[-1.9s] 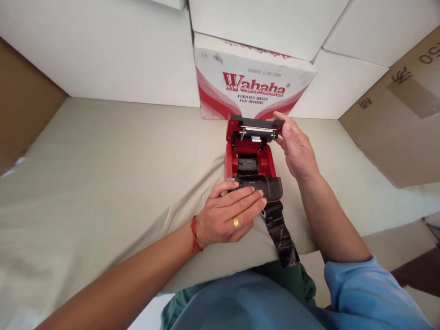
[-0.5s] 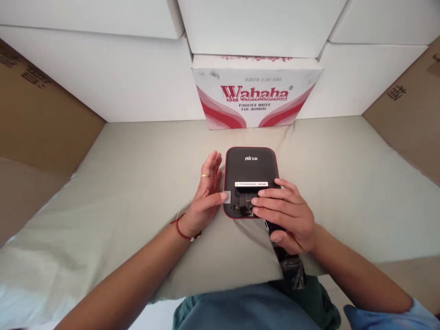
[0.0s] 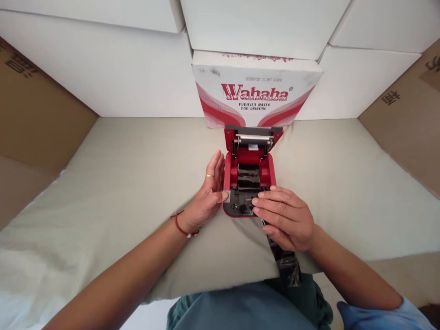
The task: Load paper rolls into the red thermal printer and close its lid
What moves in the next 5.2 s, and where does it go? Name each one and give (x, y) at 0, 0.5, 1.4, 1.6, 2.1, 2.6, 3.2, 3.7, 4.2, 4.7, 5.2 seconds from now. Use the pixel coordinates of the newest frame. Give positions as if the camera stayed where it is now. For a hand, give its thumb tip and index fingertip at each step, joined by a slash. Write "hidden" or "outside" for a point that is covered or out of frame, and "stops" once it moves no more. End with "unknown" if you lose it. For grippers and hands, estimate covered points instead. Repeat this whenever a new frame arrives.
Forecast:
black-wrapped paper roll: (248, 174) (248, 174) (249, 175) (249, 174) (251, 173) (254, 170) (255, 170) (303, 175) (308, 197) stops
black-wrapped paper roll: (273, 229) (273, 229) (273, 229) (273, 229) (273, 229) (273, 229) (273, 229) (273, 229) (273, 229) (271, 233) (254, 170)
left hand: (231, 194)/(221, 151) (231, 194)/(229, 154) (231, 194)/(230, 155) (231, 193)/(229, 154) (232, 192)/(230, 154) (232, 192)/(230, 154) (232, 192)/(230, 154) (232, 193)/(231, 153) (231, 192)/(230, 154) (231, 191)/(231, 153) (229, 186)/(223, 155)
right hand: (265, 231)/(247, 217) (263, 166)/(257, 168) (258, 171)/(255, 171) (258, 173)/(253, 168) (260, 173)/(252, 167) (259, 172)/(251, 163) (260, 174)/(250, 163) (306, 192)/(294, 178) (303, 201)/(299, 191) (281, 237)/(267, 227) (258, 176)/(252, 162)

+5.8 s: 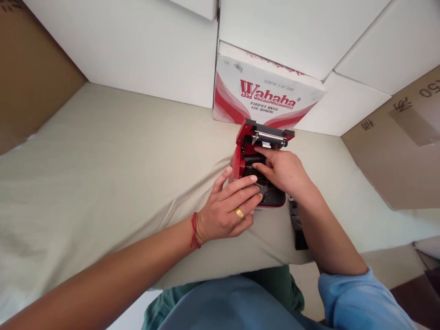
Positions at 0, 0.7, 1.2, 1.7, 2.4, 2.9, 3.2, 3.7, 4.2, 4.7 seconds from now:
red and black thermal printer lid: (265, 135) (265, 135) (265, 135) (261, 151) (258, 161) (266, 134) stops
left hand: (248, 210)/(269, 201) (252, 209)/(266, 202) (253, 211)/(265, 204) (254, 213)/(265, 211) (226, 180)/(246, 175) (234, 181)/(226, 140) (237, 183)/(231, 142) (237, 183)/(234, 147) (238, 184)/(237, 147) (237, 183)/(238, 147)
right hand: (256, 164)/(252, 152) (262, 166)/(255, 159) (308, 138)/(299, 132) (308, 157)/(280, 149) (286, 182)/(268, 181) (280, 216)/(264, 199) (281, 214)/(268, 200) (280, 172)/(271, 176) (264, 171)/(257, 167) (264, 167)/(257, 157)

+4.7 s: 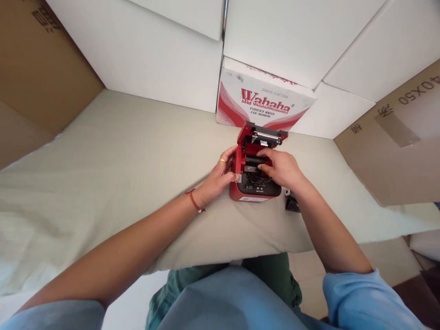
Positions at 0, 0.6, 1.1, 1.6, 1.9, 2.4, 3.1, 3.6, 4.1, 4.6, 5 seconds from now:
red and black thermal printer lid: (263, 136) (263, 136) (263, 136) (263, 136) (263, 136) (263, 136) (263, 136) (263, 136) (263, 136) (257, 153) (257, 156)
black-wrapped paper roll: (292, 196) (292, 196) (292, 196) (293, 197) (304, 205) (259, 161) (254, 165) stops
black-wrapped paper roll: (256, 161) (264, 162) (281, 184) stops
left hand: (238, 178)/(238, 147) (238, 178)/(239, 147) (238, 176)/(238, 146) (237, 176)/(238, 147) (238, 176)/(238, 146) (239, 176)/(239, 147) (239, 177)/(239, 147) (238, 182)/(239, 158) (248, 198)/(262, 194) (248, 200)/(265, 196) (229, 173)/(246, 168)
right hand: (261, 165)/(255, 156) (269, 166)/(267, 157) (283, 182)/(279, 180) (294, 200)/(290, 194) (304, 209)/(299, 202) (258, 167)/(255, 160) (255, 162)/(249, 154) (264, 203)/(255, 185) (295, 146)/(289, 130) (285, 163)/(267, 163) (278, 176)/(262, 169)

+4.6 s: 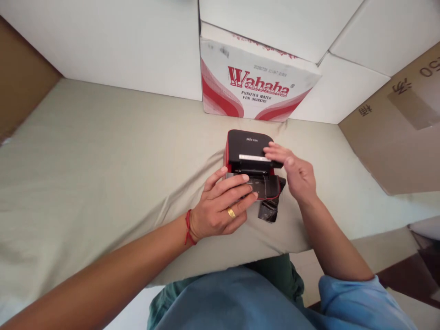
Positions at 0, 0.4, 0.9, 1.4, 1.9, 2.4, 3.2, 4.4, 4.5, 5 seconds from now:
red and black thermal printer lid: (252, 148) (252, 152) (253, 153) (258, 125) stops
black-wrapped paper roll: (247, 160) (247, 160) (247, 160) (247, 160) (247, 160) (248, 160) (248, 162) (250, 158) (251, 157) (304, 178)
left hand: (243, 204)/(262, 200) (218, 175)/(239, 167) (226, 174)/(228, 150) (229, 180)/(223, 133) (231, 181)/(224, 136) (232, 181)/(230, 141) stops
right hand: (285, 160)/(264, 159) (277, 175)/(258, 167) (275, 187)/(255, 173) (253, 206)/(242, 196) (263, 203)/(250, 194) (255, 159)/(251, 157) (257, 162)/(249, 155) (257, 162)/(249, 151) (256, 163)/(250, 152) (307, 180)/(303, 175)

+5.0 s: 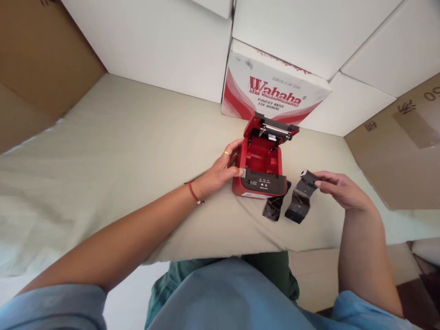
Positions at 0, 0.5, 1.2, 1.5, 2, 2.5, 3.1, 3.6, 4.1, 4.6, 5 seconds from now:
red and black thermal printer lid: (272, 127) (272, 127) (272, 127) (272, 127) (272, 127) (272, 127) (272, 127) (264, 148) (263, 152) (272, 129) (272, 129)
black-wrapped paper roll: (309, 178) (302, 187) stops
black-wrapped paper roll: (285, 186) (290, 183) (291, 180) (262, 157) (260, 159) (260, 156) (260, 156) hidden hidden hidden hidden
left hand: (245, 173)/(247, 140) (244, 174)/(246, 140) (245, 174)/(247, 140) (244, 174)/(247, 139) (245, 174)/(247, 140) (242, 176)/(243, 148) (253, 194)/(265, 192) (253, 195)/(266, 194) (235, 168)/(251, 162) (242, 169)/(248, 161) (243, 174)/(243, 133)
right hand: (311, 183)/(307, 179) (283, 183)/(278, 180) (291, 187)/(283, 176) (263, 161)/(258, 156) (263, 160)/(257, 152) (273, 200)/(264, 188) (319, 122)/(302, 112) (294, 156)/(273, 156) (286, 170)/(267, 162) (284, 197)/(263, 181) (280, 201)/(276, 183)

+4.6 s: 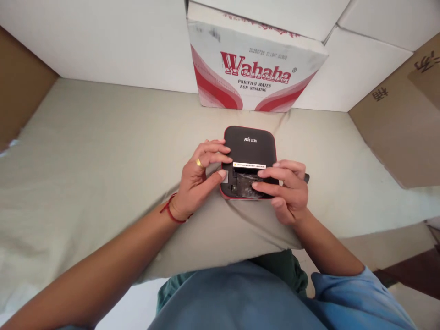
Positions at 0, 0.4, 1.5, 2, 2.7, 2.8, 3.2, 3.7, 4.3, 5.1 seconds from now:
black-wrapped paper roll: (306, 178) (306, 178) (306, 178) (306, 178) (306, 178) (306, 178) (298, 176) (378, 242) (247, 153) (245, 159)
black-wrapped paper roll: hidden hidden (251, 157) (251, 155) (274, 203) stops
left hand: (225, 172)/(231, 160) (225, 178)/(221, 128) (232, 176)/(232, 133) (232, 175)/(232, 135) (228, 175)/(230, 135) (227, 174)/(229, 134) (228, 174)/(230, 135) (230, 175)/(230, 135) (230, 175)/(232, 135) (225, 176)/(220, 140)
right hand: (273, 200)/(248, 184) (271, 206)/(259, 187) (258, 160)/(252, 152) (256, 161)/(249, 153) (277, 209)/(272, 195) (291, 194)/(286, 184) (300, 178)/(298, 170) (287, 180)/(287, 164) (252, 154)/(250, 150) (265, 210)/(250, 198)

